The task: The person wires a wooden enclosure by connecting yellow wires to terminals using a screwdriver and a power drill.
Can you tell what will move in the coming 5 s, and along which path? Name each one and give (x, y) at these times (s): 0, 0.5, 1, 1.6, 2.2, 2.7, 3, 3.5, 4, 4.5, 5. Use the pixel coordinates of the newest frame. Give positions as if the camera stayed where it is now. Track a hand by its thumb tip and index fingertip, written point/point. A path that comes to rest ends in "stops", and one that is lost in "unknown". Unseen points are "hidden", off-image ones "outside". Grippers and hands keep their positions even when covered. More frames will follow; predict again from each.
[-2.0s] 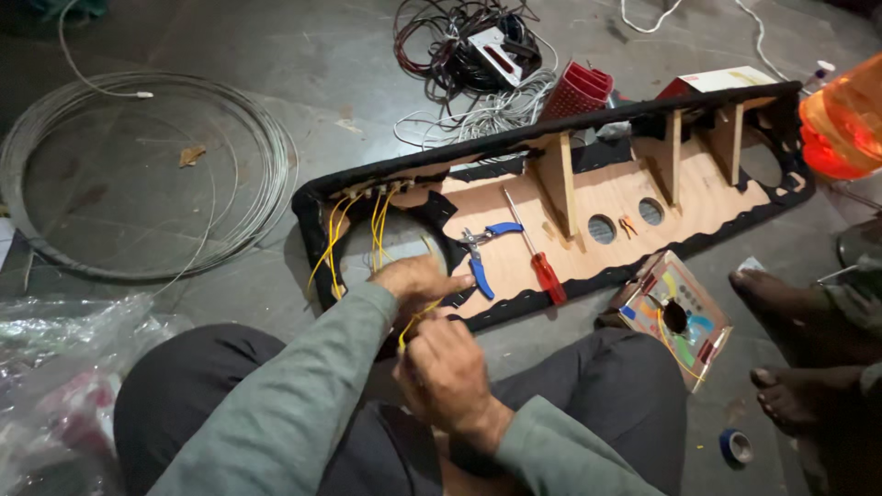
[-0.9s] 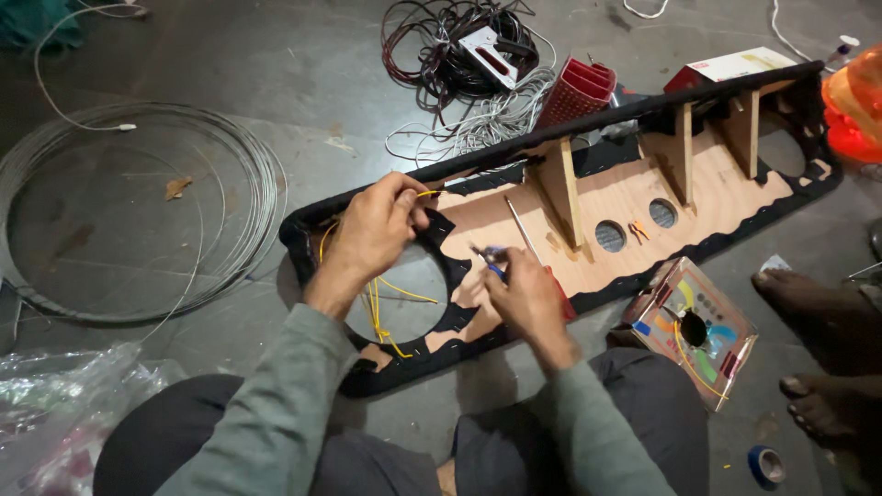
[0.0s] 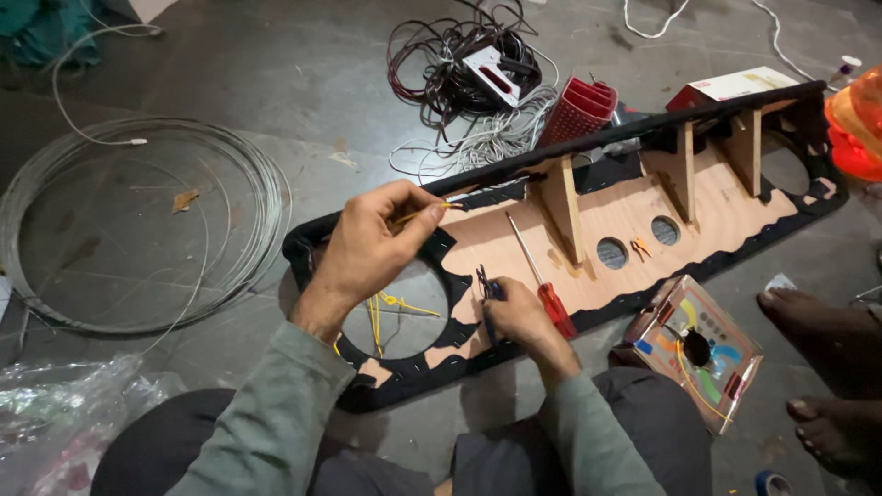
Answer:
blue-handled wire stripper: (489, 298) (481, 286) (504, 277) (504, 277) (508, 275) (539, 279) (550, 273) (527, 338) stops
short yellow wire: (423, 212) (436, 228) (464, 238) (463, 243) (467, 244) (472, 227) (458, 226) (490, 257) (482, 271) (504, 252) (497, 252)
left hand: (438, 210)/(440, 211) (452, 231)/(451, 230) (481, 239)/(479, 238) (483, 243)/(479, 238) (487, 243)/(481, 239) (480, 229)/(472, 228) (468, 223)/(465, 226) (480, 258)/(476, 257) (479, 280)/(466, 267) (486, 256)/(490, 236) (479, 255)/(488, 234)
right hand: (484, 301)/(485, 294) (472, 315)/(471, 277) (483, 303)/(478, 243) (477, 300)/(474, 247) (476, 296)/(475, 245) (492, 293)/(507, 250) (490, 284)/(504, 259) (499, 270)/(517, 250) (500, 267)/(510, 261) (524, 281)/(512, 294) (504, 265)/(519, 258)

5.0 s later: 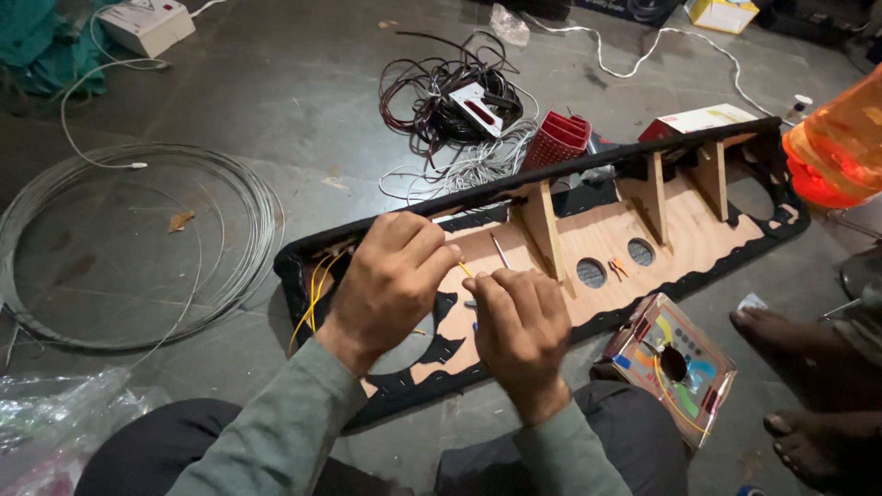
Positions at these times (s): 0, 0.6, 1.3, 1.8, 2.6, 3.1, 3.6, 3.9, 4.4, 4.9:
short yellow wire: (464, 269) (464, 271) (460, 264) (453, 278) (446, 266) (453, 280) (454, 270) (448, 267) (462, 267) (488, 276)
left hand: (448, 271)/(456, 252) (446, 271)/(452, 255) (439, 266)/(442, 259) (440, 275)/(430, 277) (432, 264)/(424, 265) (444, 283)/(434, 275) (458, 273)/(454, 264) (459, 271)/(455, 263) (465, 269)/(465, 257) (482, 285)/(488, 265)
right hand: (471, 280)/(485, 274) (464, 284)/(484, 269) (485, 278)/(485, 290) (458, 287)/(464, 283) (458, 290)/(479, 258) (465, 279)/(472, 278) (492, 263)/(471, 273) (483, 275)/(476, 267) (487, 273)/(483, 267) (500, 273)/(503, 273)

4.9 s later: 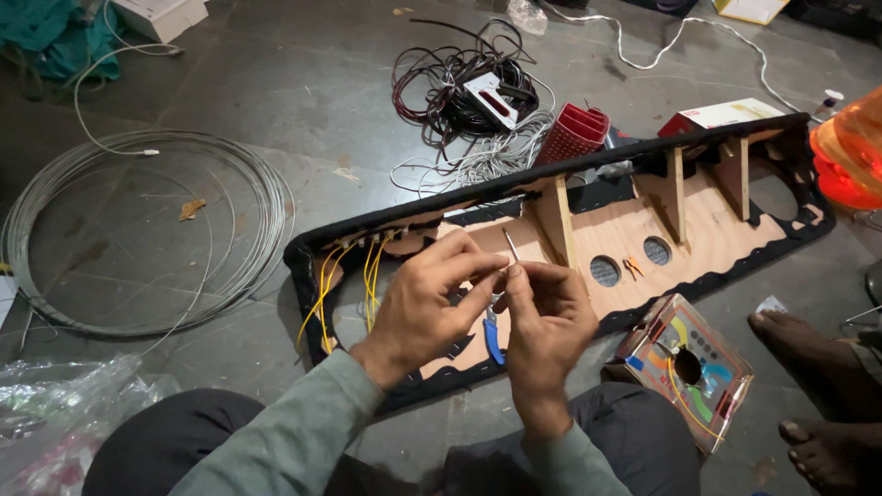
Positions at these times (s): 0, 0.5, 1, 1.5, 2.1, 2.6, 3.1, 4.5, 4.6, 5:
short yellow wire: (504, 270) (511, 274) (512, 276) (511, 276) (509, 280) (510, 284) (511, 283) (496, 279) (496, 280) (474, 283)
left hand: (499, 280)/(505, 260) (501, 288)/(513, 269) (503, 290)/(512, 267) (498, 291)/(508, 269) (499, 293)/(508, 270) (502, 297)/(510, 272) (500, 294)/(507, 273) (483, 287)/(495, 273) (485, 292)/(496, 275) (463, 300)/(459, 296)
right hand: (517, 268)/(520, 267) (522, 273)/(523, 272) (523, 276)/(525, 275) (521, 281)/(524, 274) (519, 290)/(523, 274) (519, 297)/(525, 277) (515, 297)/(522, 279) (505, 279)/(510, 279) (505, 279)/(512, 279) (488, 282)/(494, 279)

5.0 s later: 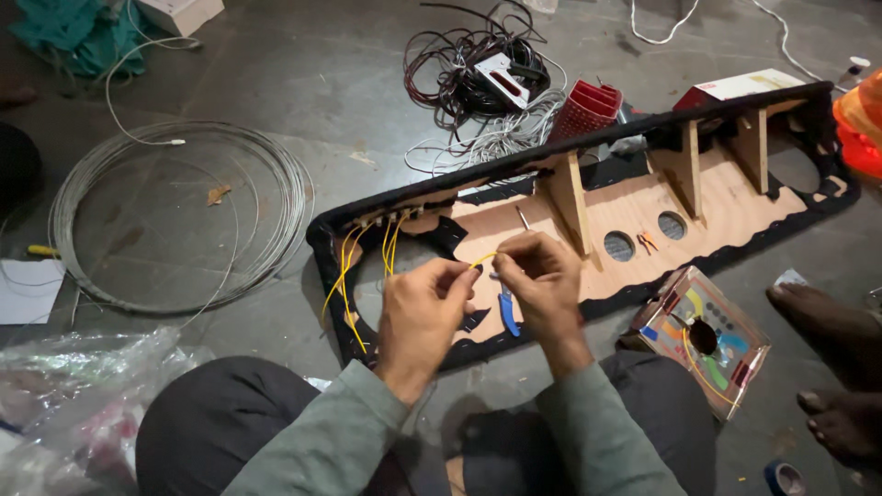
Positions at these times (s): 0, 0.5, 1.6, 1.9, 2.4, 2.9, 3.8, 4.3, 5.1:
short yellow wire: (485, 259) (346, 263) (397, 324) (394, 324) (401, 316) (403, 315) (405, 317) (401, 317) (407, 309)
bunch of yellow wires: (364, 262) (364, 262) (333, 252) (333, 252) (342, 264) stops
left hand: (474, 273)/(471, 270) (351, 233)/(349, 235) (380, 253)/(379, 252) (368, 246)/(366, 243) (377, 235)/(374, 235) (380, 236)/(375, 237) (381, 241)/(378, 238) (377, 243)/(376, 238) (387, 232)/(381, 229)
right hand: (499, 259)/(504, 255) (378, 300)/(364, 271) (382, 198)/(361, 210) (391, 217)/(362, 209) (466, 172)/(457, 153) (465, 197)/(457, 161) stops

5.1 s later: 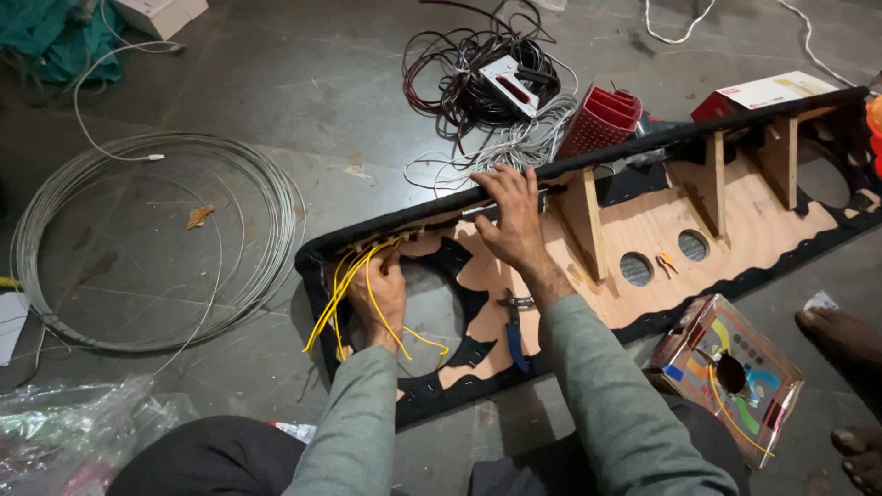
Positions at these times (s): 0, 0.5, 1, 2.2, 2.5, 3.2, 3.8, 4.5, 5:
red-handled screwdriver: (570, 262) (570, 262) (570, 262) (570, 262) (570, 262) (570, 262) (570, 262) (570, 262) (582, 311)
short yellow wire: (419, 336) (422, 334) (433, 318) (428, 319) (425, 324) (415, 324) (420, 320) (431, 317) (433, 307)
left hand: (397, 252)/(390, 248) (399, 252)/(392, 250) (402, 246)/(402, 251) (400, 251)/(397, 255) (396, 252)/(395, 252) (385, 257)/(384, 267) (386, 266)/(386, 267) (396, 246)/(396, 258) (397, 236)/(394, 246)
right hand: (481, 220)/(474, 176) (481, 217)/(477, 176) (479, 217)/(476, 177) (480, 219)/(477, 180) (479, 221)/(478, 180) (479, 220)/(481, 181) (479, 219)/(479, 182) (540, 247)/(543, 208) (588, 312)/(604, 296)

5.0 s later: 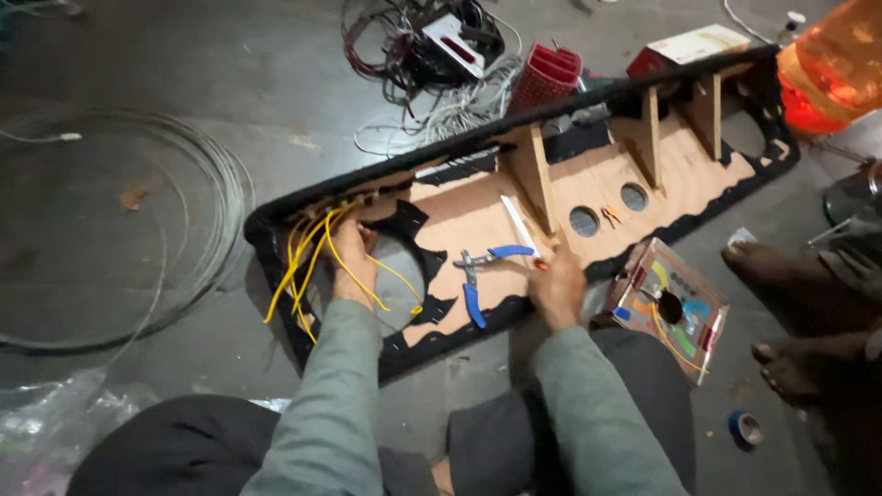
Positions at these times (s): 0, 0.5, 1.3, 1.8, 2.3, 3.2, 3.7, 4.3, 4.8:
red-handled screwdriver: (535, 255) (428, 266) (416, 263) stops
left hand: (354, 207)/(352, 217) (360, 190)/(354, 194) stops
right hand: (541, 264)/(554, 247) (430, 292)/(440, 275) (424, 281)/(420, 273) (422, 281)/(417, 274) (415, 283)/(418, 275) (413, 288)/(416, 284) (412, 288)/(423, 283) (415, 279)/(423, 282) (410, 291)/(424, 287)

